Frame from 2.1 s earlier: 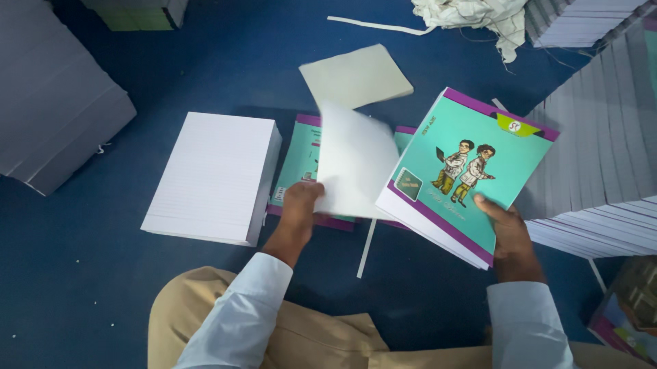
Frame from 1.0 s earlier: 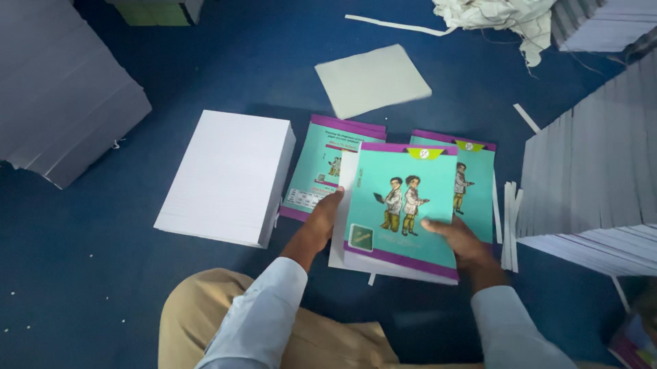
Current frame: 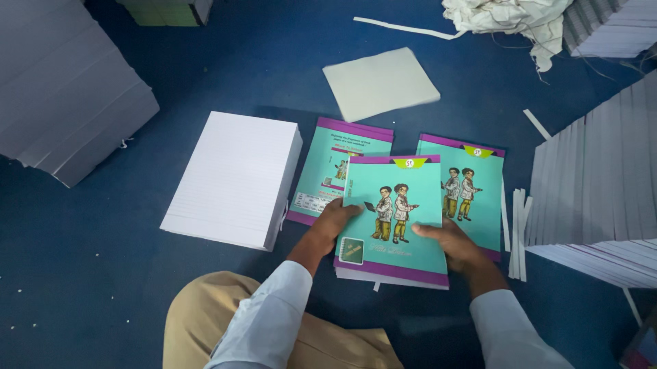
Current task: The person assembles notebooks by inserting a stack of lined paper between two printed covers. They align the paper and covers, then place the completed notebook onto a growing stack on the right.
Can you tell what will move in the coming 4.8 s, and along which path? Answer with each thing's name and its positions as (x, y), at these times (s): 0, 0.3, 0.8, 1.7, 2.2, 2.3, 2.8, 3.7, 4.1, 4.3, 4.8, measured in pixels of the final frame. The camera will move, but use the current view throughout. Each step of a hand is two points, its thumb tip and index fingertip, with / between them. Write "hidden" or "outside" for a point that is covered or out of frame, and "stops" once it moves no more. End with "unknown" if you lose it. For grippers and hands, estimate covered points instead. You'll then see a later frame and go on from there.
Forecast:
teal and purple notebook: (393, 218) (392, 217) (389, 219) (390, 221) (390, 222) (389, 222) (386, 206) (379, 202) stops
left hand: (360, 207)/(361, 203) (361, 207)/(360, 204) (364, 211)/(360, 203) (368, 211)/(352, 202) (373, 212)/(370, 204) (371, 213)/(368, 202) (366, 200)/(363, 186) (359, 197)/(353, 183) stops
right hand: (413, 227)/(414, 218) (412, 227)/(412, 219) (409, 228)/(409, 219) (408, 237)/(436, 221) (408, 238)/(438, 218) (408, 238)/(434, 222) (430, 206)/(447, 200) (362, 117)/(392, 97) (355, 119)/(384, 104) (361, 117)/(382, 108) (390, 116)/(399, 103)

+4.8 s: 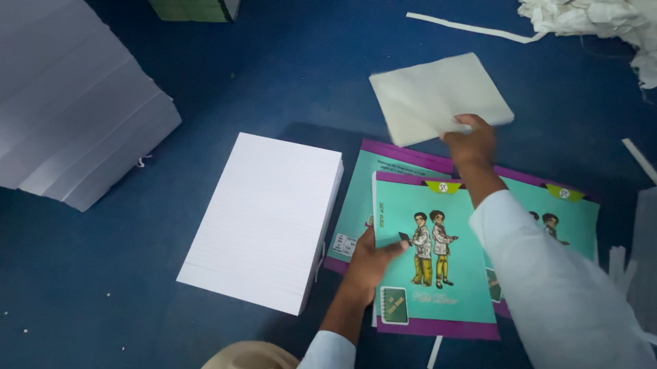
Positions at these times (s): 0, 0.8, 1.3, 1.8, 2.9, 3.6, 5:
teal and purple notebook: (431, 253) (429, 247) (424, 247) (422, 246) (419, 247) (428, 246) (451, 223)
translucent plastic sheet: (440, 98) (429, 217) (423, 240) (424, 244) (421, 249) (431, 249) hidden
left hand: (408, 245)/(401, 228) (401, 243)/(399, 223) (400, 238)/(394, 225) (398, 238)/(387, 223) (394, 233)/(384, 224) (400, 232)/(392, 217) (413, 226)/(406, 208)
right hand: (444, 138)/(455, 123) (478, 235)/(476, 207) (495, 275)/(485, 270) (480, 291)/(474, 281) (473, 299)/(469, 288) (472, 291)/(491, 267) (540, 272)/(521, 250)

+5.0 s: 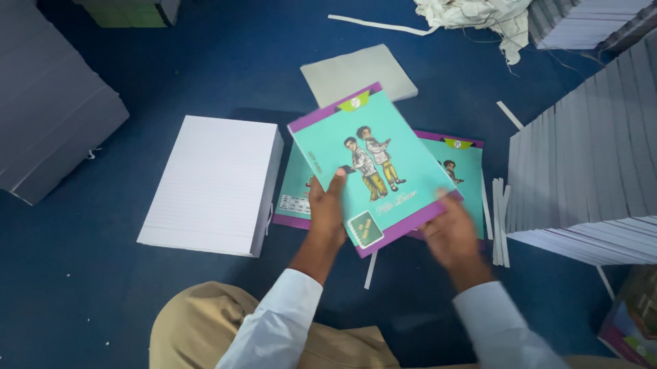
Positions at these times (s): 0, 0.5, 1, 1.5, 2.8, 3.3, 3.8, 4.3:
teal and purple notebook: (374, 168) (393, 157) (424, 146) (416, 158) (417, 165) stops
left hand: (343, 172)/(339, 163) (365, 160)/(360, 144) (377, 157)/(371, 142) (375, 169)/(361, 148) (378, 172)/(358, 153) (376, 169)/(359, 153) (375, 172)/(353, 148) (375, 169)/(348, 145)
right hand: (440, 192)/(430, 184) (428, 175)/(426, 149) (431, 174)/(451, 152) (426, 180)/(438, 161) (437, 173)/(447, 153) (435, 172)/(445, 151) stops

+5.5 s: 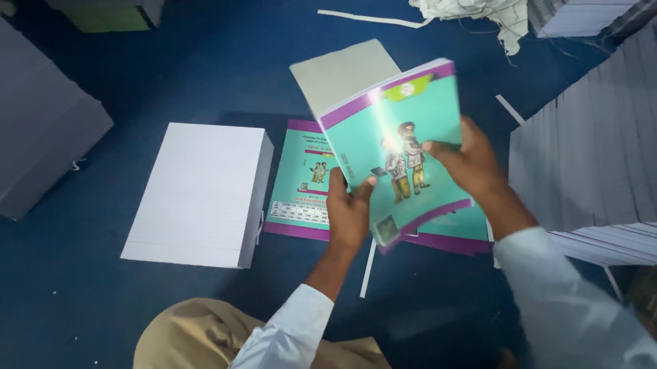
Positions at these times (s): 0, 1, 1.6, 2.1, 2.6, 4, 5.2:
teal and purple notebook: (398, 156) (380, 194) (383, 192) (385, 192) (389, 190) (400, 170) (399, 176)
left hand: (373, 179)/(360, 170) (362, 209)/(352, 196) (363, 204)/(351, 192) (364, 205)/(354, 194) (325, 187)/(338, 173) (333, 173)/(332, 159) (339, 177)/(328, 163)
right hand: (425, 145)/(433, 120) (420, 174)/(442, 153) (435, 204)/(429, 214) (422, 205)/(423, 197) (431, 198)/(430, 189) (438, 195)/(441, 185) (438, 190)/(448, 176)

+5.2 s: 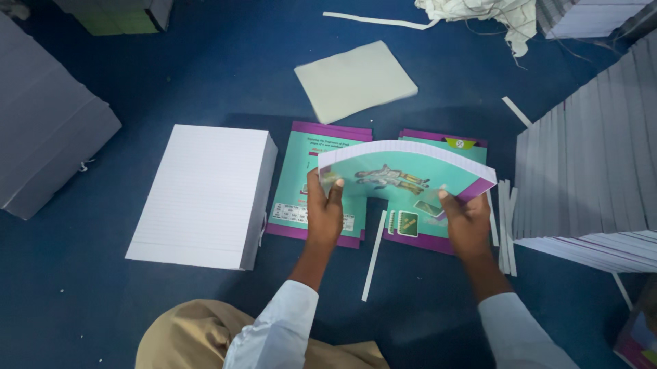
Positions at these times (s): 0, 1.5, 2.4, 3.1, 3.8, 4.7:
teal and purple notebook: (402, 178) (402, 174) (397, 178) (414, 157) (458, 129) outside
left hand: (342, 179)/(331, 165) (346, 179)/(334, 163) (347, 170)/(332, 154) (362, 187)/(369, 175) (395, 158)/(394, 134) outside
right hand: (442, 194)/(452, 179) (392, 180)/(397, 129) (398, 166)/(393, 149) (442, 145)/(443, 136) (499, 113)/(489, 110) outside

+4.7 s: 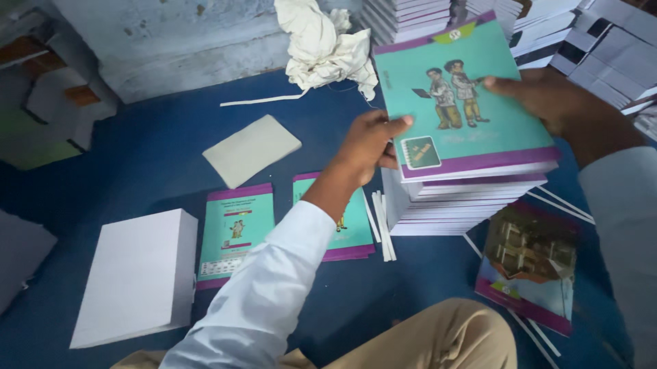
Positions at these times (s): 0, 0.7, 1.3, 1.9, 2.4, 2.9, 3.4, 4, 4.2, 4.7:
teal and purple notebook: (462, 100) (479, 111) (472, 117) (469, 125) stops
left hand: (410, 118)/(408, 123) (435, 125)/(421, 136) (432, 132)/(421, 140) (430, 134)/(419, 142) (430, 131)/(421, 139) (428, 125)/(419, 136) (421, 132)/(418, 138) (417, 133)/(406, 130) (418, 135)/(401, 127) (418, 136)/(392, 114)
right hand: (489, 86)/(494, 98) (504, 99)/(511, 117) (494, 105)/(504, 115) (488, 114)/(506, 117) (488, 114)/(509, 118) (490, 112)/(505, 114) (490, 112)/(503, 115) (487, 111)/(494, 115) stops

